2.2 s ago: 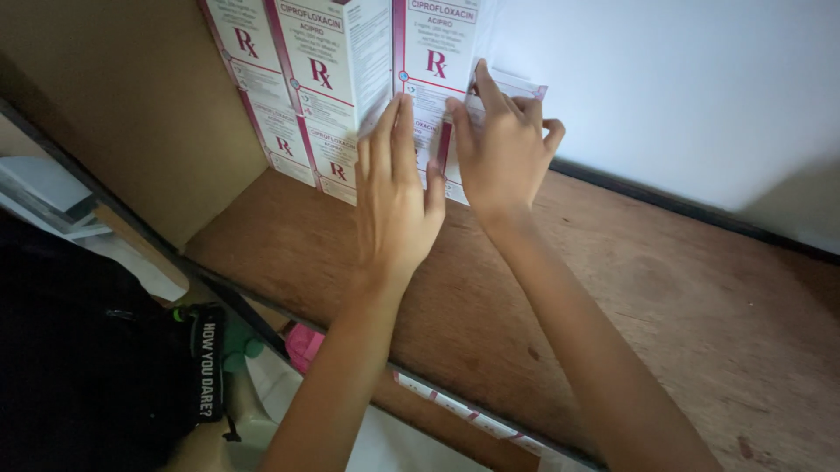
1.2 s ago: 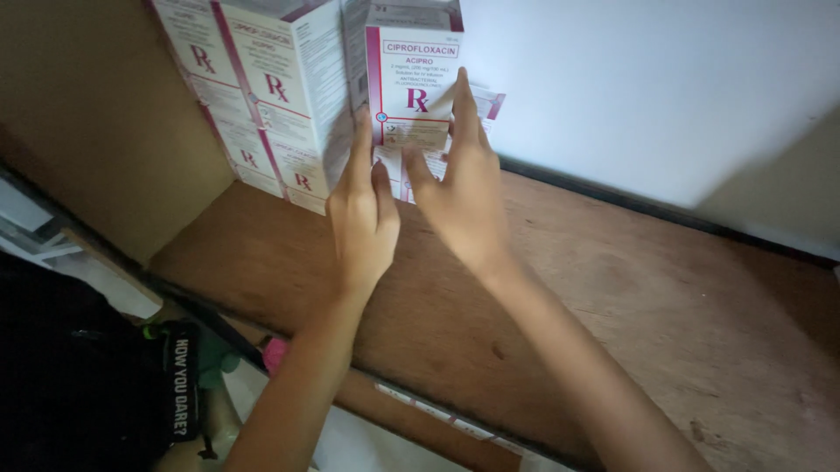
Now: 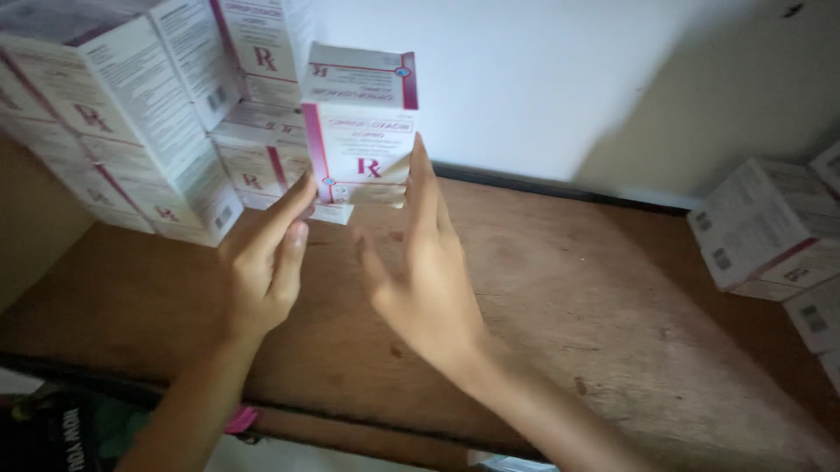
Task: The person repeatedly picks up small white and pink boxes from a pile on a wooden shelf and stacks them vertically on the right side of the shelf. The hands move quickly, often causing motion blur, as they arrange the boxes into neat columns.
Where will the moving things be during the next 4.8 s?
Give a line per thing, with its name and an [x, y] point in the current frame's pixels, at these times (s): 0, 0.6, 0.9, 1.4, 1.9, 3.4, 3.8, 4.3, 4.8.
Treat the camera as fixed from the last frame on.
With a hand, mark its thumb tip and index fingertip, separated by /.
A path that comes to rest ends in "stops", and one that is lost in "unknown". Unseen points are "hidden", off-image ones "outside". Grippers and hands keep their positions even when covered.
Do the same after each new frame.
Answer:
white and pink Ciprofloxacin box: [364, 128] [431, 206] [459, 245] [501, 270] [600, 300] [758, 295] [773, 297] stops
left hand: [299, 220]/[304, 177] [370, 272]/[386, 243] [410, 307]/[432, 277] [486, 364]/[489, 280] [626, 406]/[630, 311] outside/[809, 325] outside/[817, 313] [397, 223]/[405, 235] [285, 196]/[253, 149]
right hand: [365, 236]/[421, 130] [430, 309]/[498, 215] [471, 337]/[535, 251] [539, 379]/[617, 290] [644, 438]/[759, 335] [814, 413]/outside [833, 414]/outside [799, 427]/[802, 388] [492, 348]/[479, 306]

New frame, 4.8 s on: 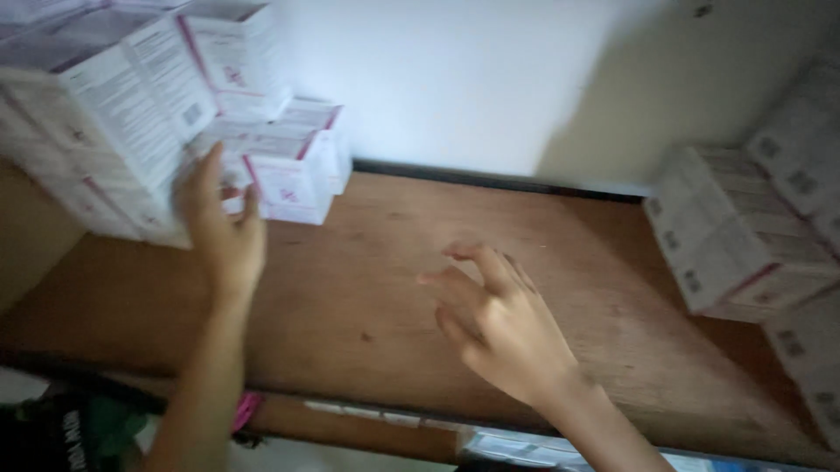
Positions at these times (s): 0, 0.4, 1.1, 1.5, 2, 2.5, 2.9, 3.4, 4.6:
white and pink Ciprofloxacin box: [291, 177] [291, 177] [308, 176] [352, 198] [511, 250] [680, 324] [757, 348] [782, 326] [776, 322]
left hand: [253, 189]/[219, 145] [261, 194]/[253, 151] [276, 194]/[241, 153] [306, 221]/[285, 162] [471, 282]/[475, 216] [656, 361]/[670, 278] [750, 413]/[754, 321] [799, 427]/[800, 345] [808, 442]/[803, 366]
right hand: [442, 318]/[429, 280] [316, 257]/[319, 204] [335, 231]/[331, 173] [376, 251]/[370, 199] [520, 330]/[548, 271] [675, 408]/[747, 356] [758, 434]/outside [794, 426]/outside [762, 431]/[839, 373]

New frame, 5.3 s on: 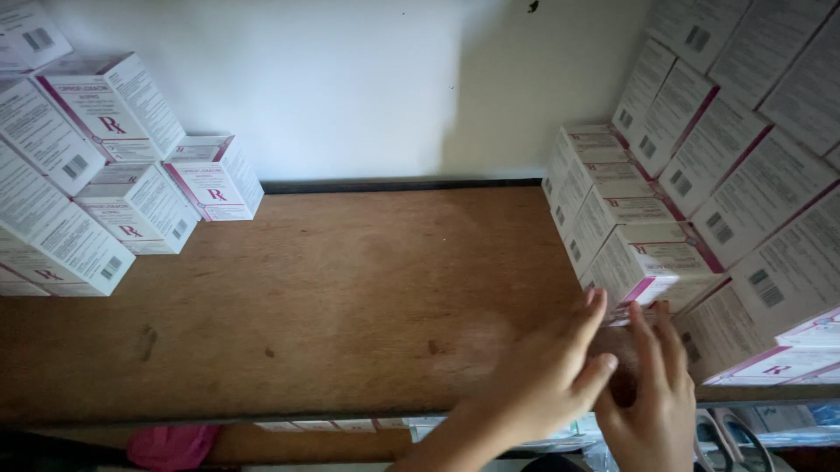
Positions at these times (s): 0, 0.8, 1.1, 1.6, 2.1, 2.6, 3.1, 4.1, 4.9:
white and pink Ciprofloxacin box: [648, 271] [631, 276] stops
white and pink Ciprofloxacin box: [215, 178] [215, 178] [215, 178] [215, 178] [205, 170] [209, 167] [223, 175] [356, 211] [470, 269]
left hand: [612, 360]/[597, 292] [273, 256]/[287, 242] [199, 232]/[203, 226] [172, 204]/[141, 182] [181, 201]/[144, 178] [182, 200]/[150, 177] [188, 208]/[155, 184] [308, 252]/[302, 218] [434, 332]/[432, 281]
right hand: [600, 371]/[635, 306] [406, 340]/[400, 324] [324, 326]/[331, 314] [249, 254]/[248, 236] [225, 223]/[230, 175] [204, 222]/[226, 163] [226, 219]/[242, 164] [350, 278]/[366, 199] [481, 348]/[512, 270]

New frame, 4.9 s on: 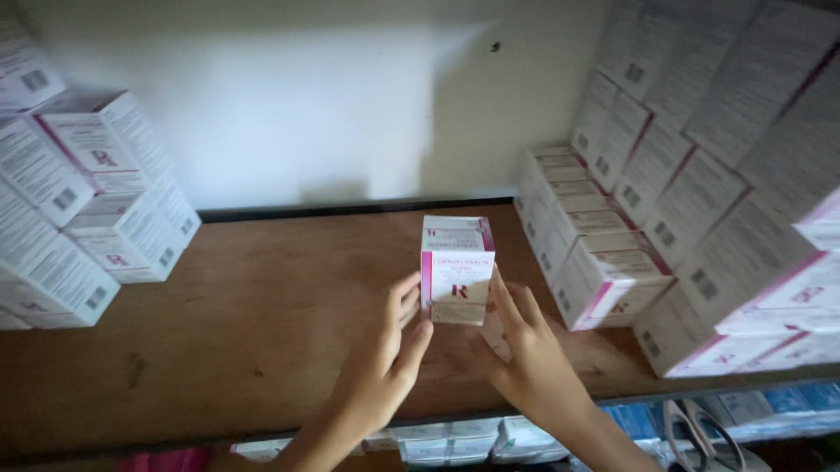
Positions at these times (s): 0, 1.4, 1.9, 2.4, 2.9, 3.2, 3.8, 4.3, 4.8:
white and pink Ciprofloxacin box: [457, 269] [588, 338] [611, 327] [616, 328] [618, 326] [632, 337] stops
left hand: [429, 320]/[424, 277] [577, 400]/[581, 359] [628, 394]/[612, 342] [616, 392]/[596, 336] [610, 415]/[591, 348] [502, 392]/[499, 351] [133, 329]/[135, 310] [43, 288]/[43, 274] outside
right hand: [471, 335]/[495, 264] [632, 400]/[670, 354] [632, 401]/[697, 345] [677, 373]/[720, 317] [647, 375]/[717, 320] [590, 386]/[615, 347] [428, 356]/[438, 336] [286, 346]/[292, 331] [134, 317]/[118, 274]

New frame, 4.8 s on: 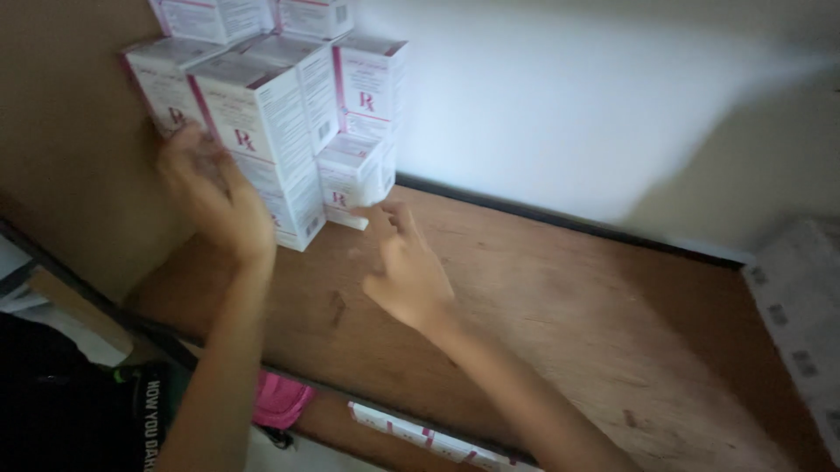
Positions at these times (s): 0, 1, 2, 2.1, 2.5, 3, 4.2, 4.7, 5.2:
white and pink Ciprofloxacin box: [252, 115] [273, 111] [426, 160] [449, 158] [575, 168] [801, 202] outside outside outside
left hand: [221, 149]/[202, 132] [237, 153]/[219, 123] [382, 180]/[391, 146] [407, 181]/[415, 145] [547, 201]/[551, 164] [774, 245]/[791, 201] outside [704, 266]/[721, 231] [664, 286]/[680, 253]
right hand: [360, 263]/[357, 215] [285, 201]/[299, 138] [437, 252]/[466, 185] [458, 253]/[488, 182] [561, 253]/[626, 198] [803, 265]/outside outside [820, 208]/outside outside

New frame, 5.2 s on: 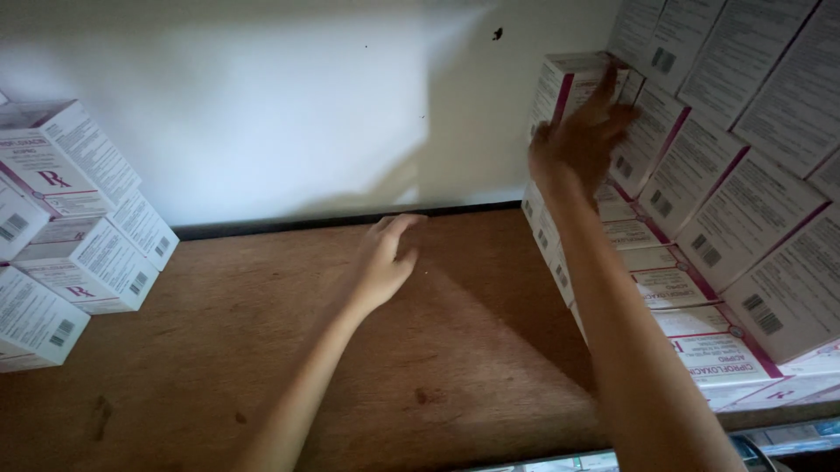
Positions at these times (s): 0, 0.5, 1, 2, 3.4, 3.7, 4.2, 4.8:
white and pink Ciprofloxacin box: [37, 321] [37, 321] [37, 321] hidden [51, 281] [58, 293] [70, 301] [78, 294]
left hand: [417, 252]/[422, 217] [500, 202]/[511, 149] [545, 118]/[537, 98] outside outside outside outside outside
right hand: [548, 125]/[624, 76] [556, 131]/[621, 100] [577, 119]/[591, 130] [301, 247]/[281, 207] [65, 337]/[48, 299] [72, 356]/[35, 298] [56, 361]/[25, 299] [52, 357]/[27, 299]

